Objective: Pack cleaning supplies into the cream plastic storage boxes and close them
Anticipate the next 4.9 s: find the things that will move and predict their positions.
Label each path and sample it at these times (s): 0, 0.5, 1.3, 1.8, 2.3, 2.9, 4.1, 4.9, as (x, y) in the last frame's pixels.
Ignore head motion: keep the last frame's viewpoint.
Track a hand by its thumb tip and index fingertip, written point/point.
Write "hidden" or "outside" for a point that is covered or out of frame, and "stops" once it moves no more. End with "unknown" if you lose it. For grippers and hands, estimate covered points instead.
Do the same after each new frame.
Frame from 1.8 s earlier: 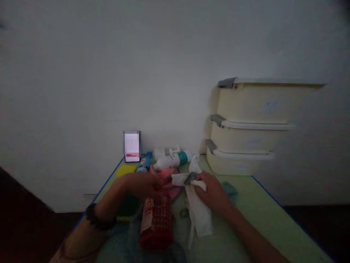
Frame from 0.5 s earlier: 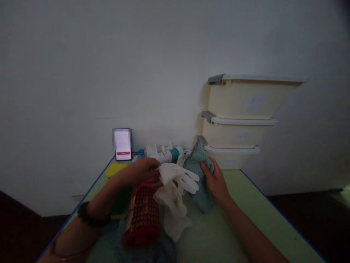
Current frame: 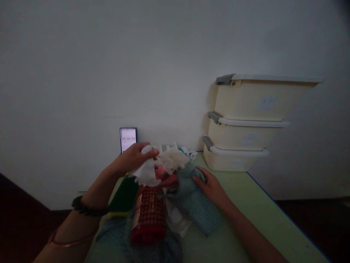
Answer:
white rubber gloves: (161, 163) (156, 175) (167, 175) stops
teal cleaning cloth: (196, 200) (189, 209) (190, 204) stops
cream plastic storage box: (259, 101) (259, 101) (259, 101) (259, 101) (259, 101) (259, 101) (260, 97) (200, 128)
white box lid with grey handle: (265, 78) (265, 78) (265, 78) (265, 78) (265, 78) (265, 78) (272, 70) (204, 87)
left hand: (158, 149)/(152, 158) (146, 166)/(149, 160) (151, 168)/(152, 167) (155, 207)/(160, 194) (148, 208)/(156, 186) (169, 178)/(168, 177) (230, 75)/(235, 81) (128, 104)/(156, 103)
right hand: (194, 177)/(192, 168) (182, 192)/(178, 178) (180, 196)/(175, 182) (176, 194)/(173, 180) (176, 194)/(173, 180) (193, 174)/(190, 172) unknown

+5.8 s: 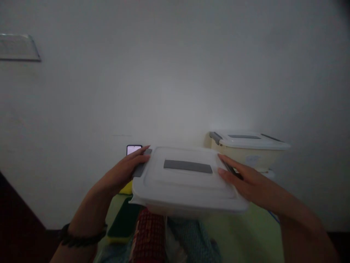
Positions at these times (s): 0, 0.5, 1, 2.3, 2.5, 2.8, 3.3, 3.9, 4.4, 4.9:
cream plastic storage box: (189, 203) (194, 215) (177, 198) (180, 196) (176, 195) (175, 199) (174, 199) (177, 205) (175, 206) (172, 204)
white box lid with grey handle: (188, 171) (194, 180) (177, 170) (181, 165) (179, 160) (177, 168) (174, 170) (177, 174) (175, 176) (173, 175)
left hand: (151, 156)/(151, 149) (162, 166)/(165, 158) (149, 161)/(148, 153) (144, 155)/(148, 148) (143, 159)/(149, 152) (142, 151)/(149, 151) (151, 161)/(152, 155) (150, 159)/(153, 162) (154, 164)/(154, 163) (153, 163)/(153, 160)
right hand: (218, 172)/(214, 156) (212, 173)/(210, 169) (203, 164)/(199, 157) (211, 161)/(205, 154) (211, 161)/(204, 154) (206, 166)/(200, 160) (203, 166)/(198, 160) (201, 169)/(197, 165) (201, 170)/(197, 163) (202, 168)/(199, 158)

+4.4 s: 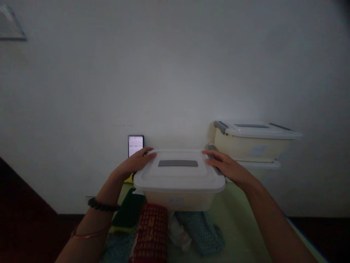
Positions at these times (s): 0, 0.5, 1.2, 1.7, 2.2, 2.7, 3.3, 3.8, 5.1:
cream plastic storage box: (178, 194) (176, 192) (176, 196) (185, 182) (179, 197) (173, 196) (170, 197) (173, 198) (174, 207)
white box lid with grey handle: (178, 166) (176, 164) (176, 159) (184, 151) (179, 159) (173, 159) (168, 159) (176, 162) (178, 173)
left hand: (157, 153)/(156, 153) (155, 153)/(155, 150) (149, 141)/(148, 137) (147, 145)/(148, 135) (153, 148)/(153, 148) (149, 147)/(151, 145) (145, 145)/(147, 143) (152, 147)/(152, 145) (159, 149)/(159, 151)
right hand: (206, 160)/(201, 153) (206, 158)/(202, 148) (212, 152)/(208, 149) (223, 148)/(219, 142) (221, 147)/(212, 144) (217, 150)/(211, 161) (213, 150)/(202, 154) (199, 163)/(195, 155) (178, 165)/(185, 174)

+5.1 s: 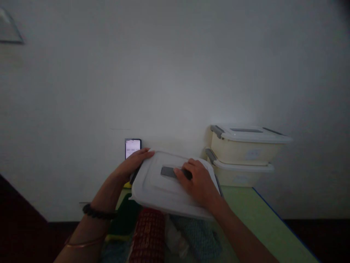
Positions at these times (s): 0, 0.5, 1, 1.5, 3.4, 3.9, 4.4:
cream plastic storage box: (171, 212) (168, 202) (171, 186) (171, 184) (160, 160) (164, 163) (170, 163)
white box lid with grey handle: (175, 178) (177, 164) (223, 171) (242, 205) (242, 227) stops
left hand: (157, 153)/(156, 154) (151, 146)/(154, 152) (153, 154)/(152, 161) (153, 152)/(152, 160) (132, 143)/(137, 144) unknown
right hand: (175, 169)/(182, 178) (174, 150)/(179, 164) (227, 155)/(241, 175) (251, 195)/(255, 209) (197, 150)/(195, 149) (196, 150)/(194, 148) unknown

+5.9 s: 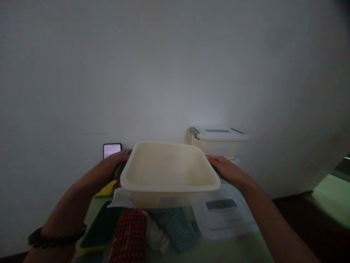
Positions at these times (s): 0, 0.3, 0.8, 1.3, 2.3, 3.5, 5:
red roll of trash bags: (129, 238) (129, 238) (129, 238) (129, 238) (134, 249) (137, 195) (152, 195)
cream plastic storage box: (170, 176) (206, 191) (226, 197) (226, 194) stops
right hand: (203, 158)/(197, 163) (228, 169)/(226, 176) (243, 175)/(242, 178) (233, 168)/(228, 167) (179, 201)/(178, 194) (154, 216)/(154, 195) (162, 197)/(145, 202)

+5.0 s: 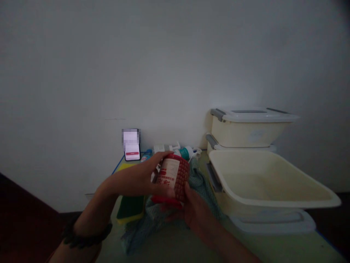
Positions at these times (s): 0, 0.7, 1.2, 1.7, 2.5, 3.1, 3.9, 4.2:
red roll of trash bags: (172, 180) (174, 181) (175, 180) (177, 184) (177, 183) (179, 184) (178, 186) (177, 187)
left hand: (173, 195)/(172, 154) (170, 206)/(174, 156) (168, 203)/(175, 154) (173, 198)/(175, 157) (169, 198)/(170, 154) (171, 204)/(174, 158) (169, 201)/(176, 166) (170, 206)/(174, 166)
right hand: (184, 183)/(166, 186) (183, 183)/(185, 167) (188, 195)/(181, 167) (186, 202)/(182, 169) (186, 194)/(181, 174) (192, 198)/(183, 167) (179, 207)/(185, 167) (180, 207)/(183, 170)

